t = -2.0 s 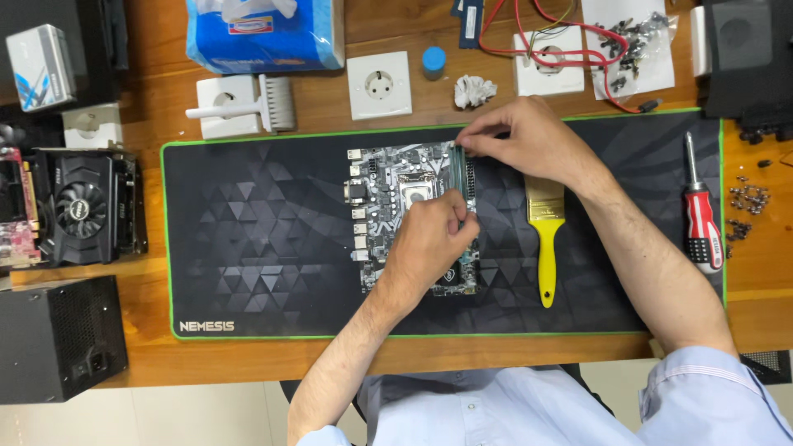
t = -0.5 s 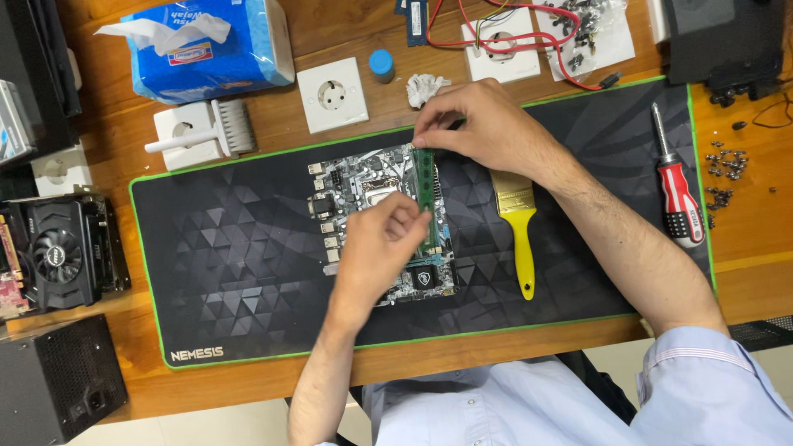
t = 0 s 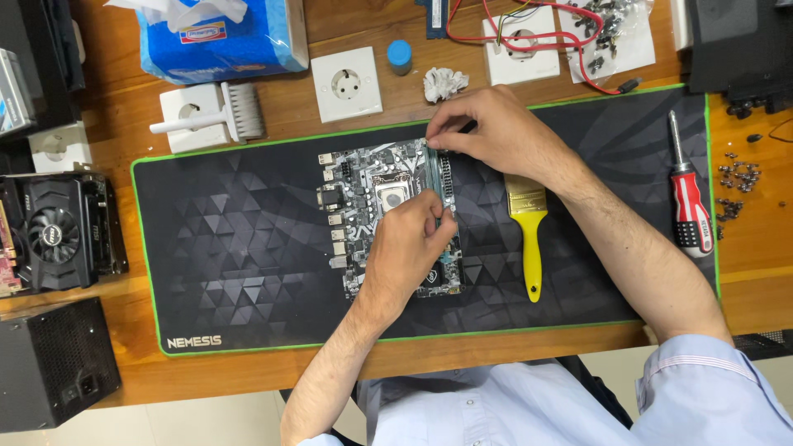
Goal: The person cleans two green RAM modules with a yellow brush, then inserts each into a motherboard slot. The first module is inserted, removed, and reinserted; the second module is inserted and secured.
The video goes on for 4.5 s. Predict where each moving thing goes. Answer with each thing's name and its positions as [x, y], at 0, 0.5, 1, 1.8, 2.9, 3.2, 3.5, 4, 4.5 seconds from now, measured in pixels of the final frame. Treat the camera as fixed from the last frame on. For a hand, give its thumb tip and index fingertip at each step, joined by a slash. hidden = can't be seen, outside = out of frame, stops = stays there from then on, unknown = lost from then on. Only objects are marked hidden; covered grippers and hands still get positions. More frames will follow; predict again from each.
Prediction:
green RAM module: [436, 198] [436, 199] [405, 171] [426, 266] [423, 301] [425, 303] [423, 305] [423, 304] [425, 213]
left hand: [447, 215]/[436, 226] [449, 218]/[437, 223] [406, 198]/[404, 200] [414, 227]/[443, 216] [431, 274]/[446, 251] [431, 276]/[443, 255] [430, 276]/[442, 256] [434, 277]/[449, 253] [416, 188]/[408, 187]
right hand: [428, 143]/[426, 141] [429, 146]/[429, 143] [458, 89]/[446, 90] [431, 136]/[430, 134] [432, 138]/[432, 135] [430, 136]/[432, 135] [431, 136]/[431, 131] [433, 139]/[433, 134] [451, 112]/[446, 122]

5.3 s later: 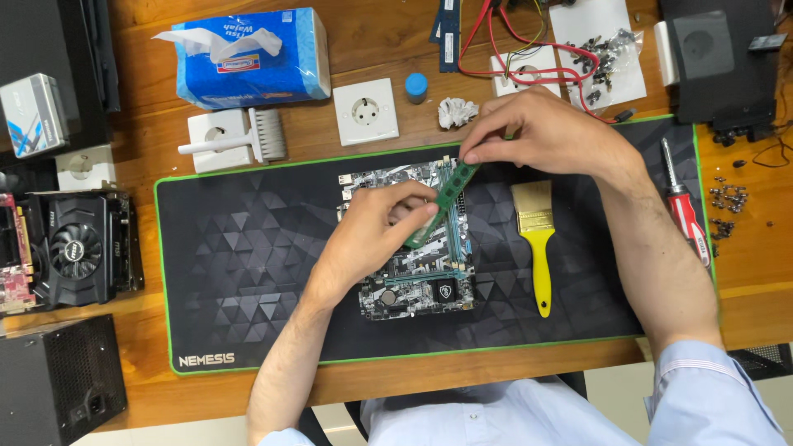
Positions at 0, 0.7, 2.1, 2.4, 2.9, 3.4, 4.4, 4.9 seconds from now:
green RAM module: [444, 202] [454, 213] stops
left hand: [430, 206]/[440, 201] [462, 224]/[456, 241] [461, 231]/[448, 238] [460, 231]/[441, 235] [461, 230]/[442, 232] [462, 230]/[442, 231] [463, 252]/[444, 230] [468, 263]/[447, 231]
right hand: [468, 162]/[459, 157] [454, 173]/[442, 166] [448, 180]/[441, 172] [449, 182]/[444, 173] [454, 160]/[462, 169] [452, 167]/[460, 175] stops

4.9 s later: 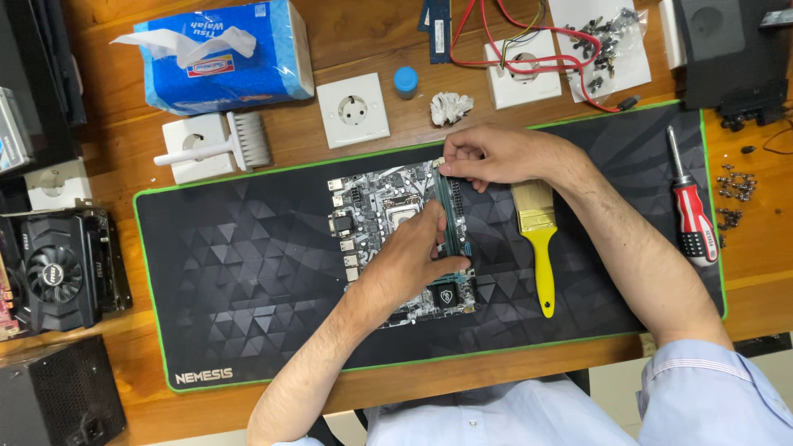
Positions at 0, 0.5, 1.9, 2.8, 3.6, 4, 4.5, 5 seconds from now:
left hand: [466, 268]/[442, 234] [466, 269]/[442, 235] [464, 269]/[441, 223] [454, 271]/[452, 237] [453, 270]/[449, 237] [454, 271]/[448, 233] [451, 271]/[444, 246] [454, 278]/[444, 248]
right hand: [447, 172]/[453, 173] [448, 170]/[454, 174] [441, 167]/[441, 161] [442, 170]/[441, 165] [441, 168]/[441, 162] [441, 170]/[442, 164] [442, 167]/[430, 163] [440, 167]/[436, 157]

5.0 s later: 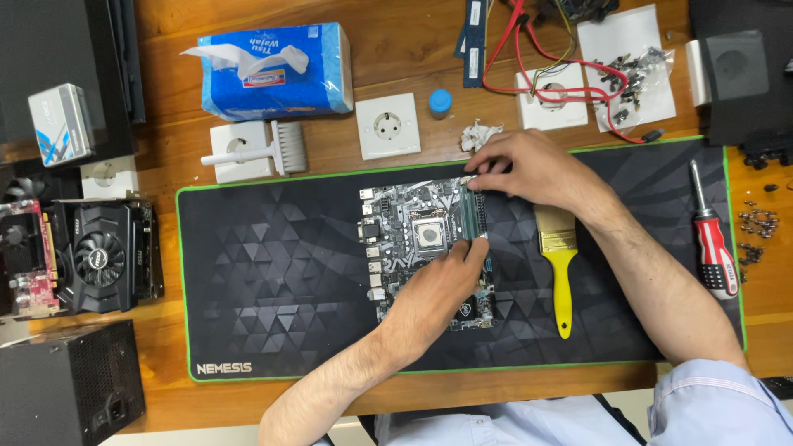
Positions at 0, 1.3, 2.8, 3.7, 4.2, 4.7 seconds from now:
left hand: [477, 292]/[470, 263] [477, 287]/[466, 254] [477, 287]/[470, 260] [473, 288]/[466, 256] [413, 236]/[404, 228] [370, 172]/[370, 209]
right hand: [471, 185]/[467, 176] [474, 190]/[469, 182] [473, 188]/[477, 188] [471, 188]/[463, 181] [488, 186]/[478, 178] [480, 168]/[549, 186]

